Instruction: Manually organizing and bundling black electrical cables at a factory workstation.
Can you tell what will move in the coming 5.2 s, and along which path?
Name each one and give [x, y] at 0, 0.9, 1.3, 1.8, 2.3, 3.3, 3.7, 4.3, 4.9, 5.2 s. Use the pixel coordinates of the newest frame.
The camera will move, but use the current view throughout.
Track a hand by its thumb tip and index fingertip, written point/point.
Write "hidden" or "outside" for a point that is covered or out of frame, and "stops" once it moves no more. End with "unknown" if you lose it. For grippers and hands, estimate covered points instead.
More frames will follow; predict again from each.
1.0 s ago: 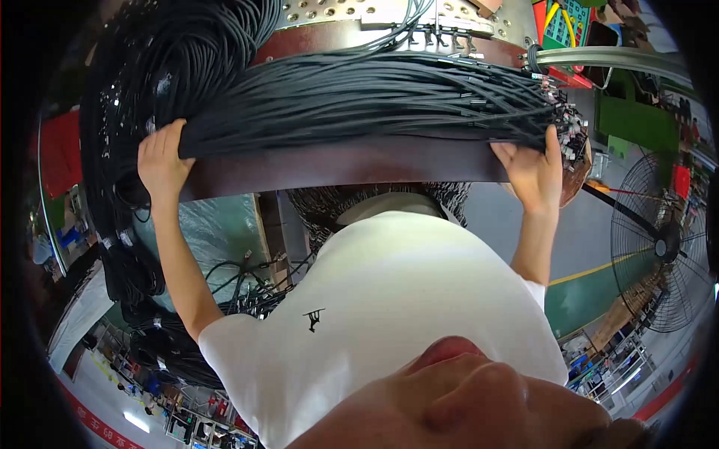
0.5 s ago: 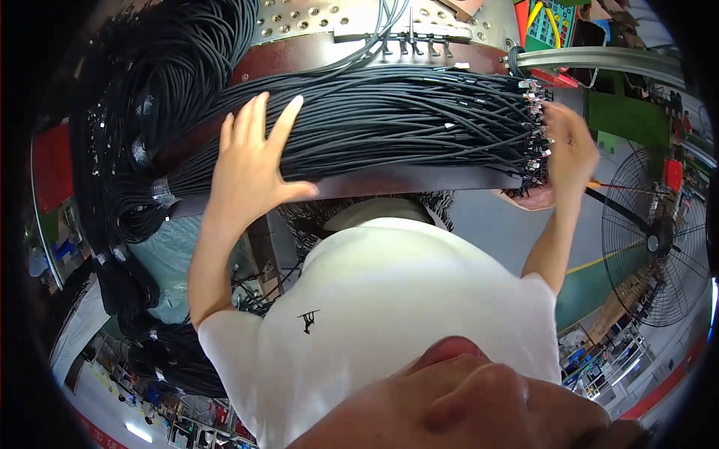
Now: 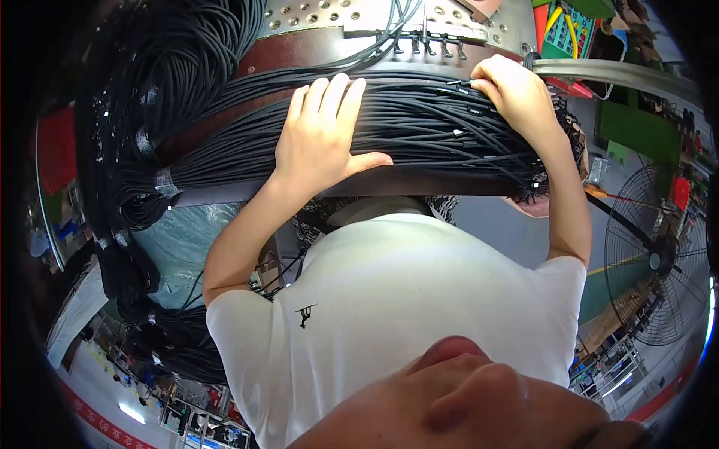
small bunch of black cables: hidden hidden hidden hidden [450, 82] [397, 125] [373, 126] [366, 135] [388, 128] [376, 123]
narrow connector test jig: [418, 37] [418, 37] [418, 37] [418, 37] [418, 37] [418, 37] [408, 26] [398, 72] stops
left hand: [384, 161]/[358, 84] [369, 72]/[383, 55] [384, 68]/[383, 53] [402, 79]/[398, 65] [500, 90]/[469, 94] [410, 136]/[420, 156] [383, 126]/[407, 134] [370, 133]/[390, 129] [390, 125]/[414, 137] [364, 124]/[404, 135]
right hand: [476, 82]/[481, 76] [427, 37]/[423, 3] [532, 103]/[534, 97] [449, 50]/[448, 36] [584, 170]/[593, 171] [390, 72]/[365, 83] [432, 37]/[436, 12] [417, 70]/[409, 57] [421, 83]/[403, 71] [427, 78]/[425, 70]

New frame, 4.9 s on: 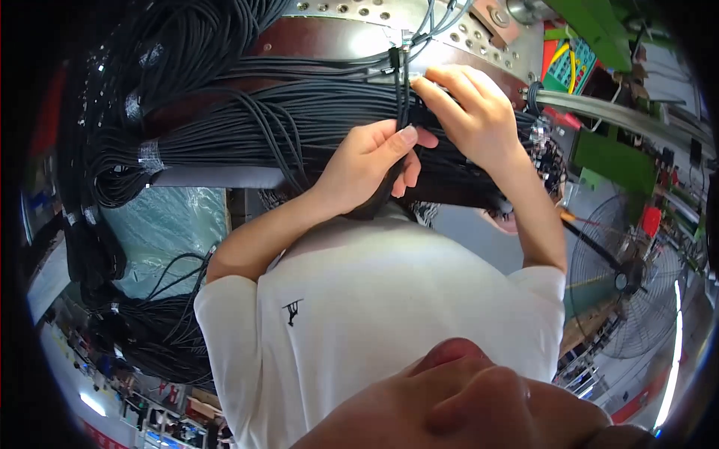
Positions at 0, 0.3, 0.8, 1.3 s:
small bunch of black cables: [401, 129] [390, 122] [427, 133] [434, 137]
left hand: [408, 126]/[424, 141] [394, 119]/[423, 138] [432, 142]/[441, 160] [441, 146]/[460, 153]
right hand: [438, 91]/[427, 76] [439, 87]/[439, 79] [458, 88]/[448, 71] [465, 91]/[462, 82]

